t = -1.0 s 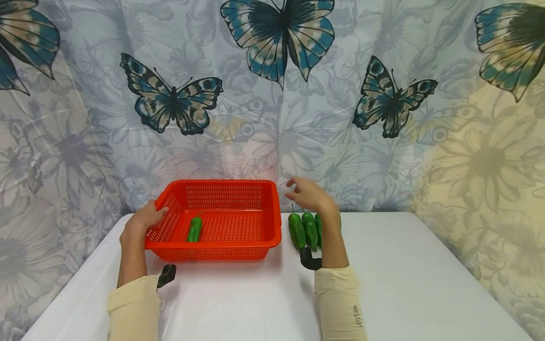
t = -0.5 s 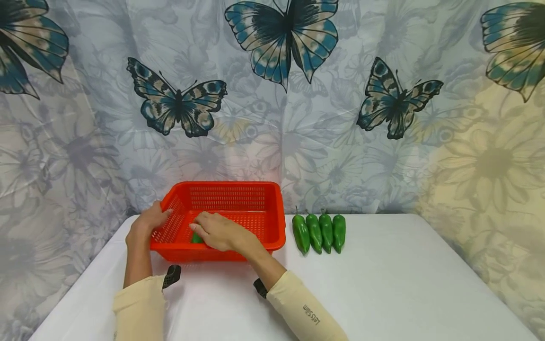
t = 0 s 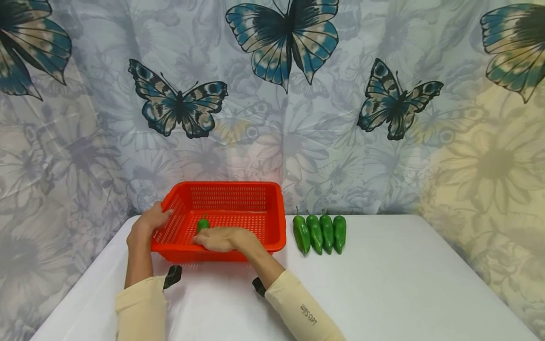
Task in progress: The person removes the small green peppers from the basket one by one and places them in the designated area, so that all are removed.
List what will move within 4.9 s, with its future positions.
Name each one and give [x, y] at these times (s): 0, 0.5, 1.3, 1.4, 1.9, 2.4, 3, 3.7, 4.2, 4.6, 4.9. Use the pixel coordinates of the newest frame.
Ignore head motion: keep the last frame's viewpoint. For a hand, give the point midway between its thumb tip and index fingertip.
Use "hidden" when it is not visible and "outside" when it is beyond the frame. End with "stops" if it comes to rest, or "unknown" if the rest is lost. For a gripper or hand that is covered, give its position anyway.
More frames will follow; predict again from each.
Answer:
small green pepper: [202, 228] [213, 224] [228, 214] [230, 213] [239, 207] [265, 197] [277, 193] [293, 189] [308, 189] [331, 194] [342, 201]
right hand: [200, 245] [209, 242] [222, 235] [227, 232] [251, 208] [278, 201] [289, 196] [307, 192] [321, 191] [346, 195] [357, 206]

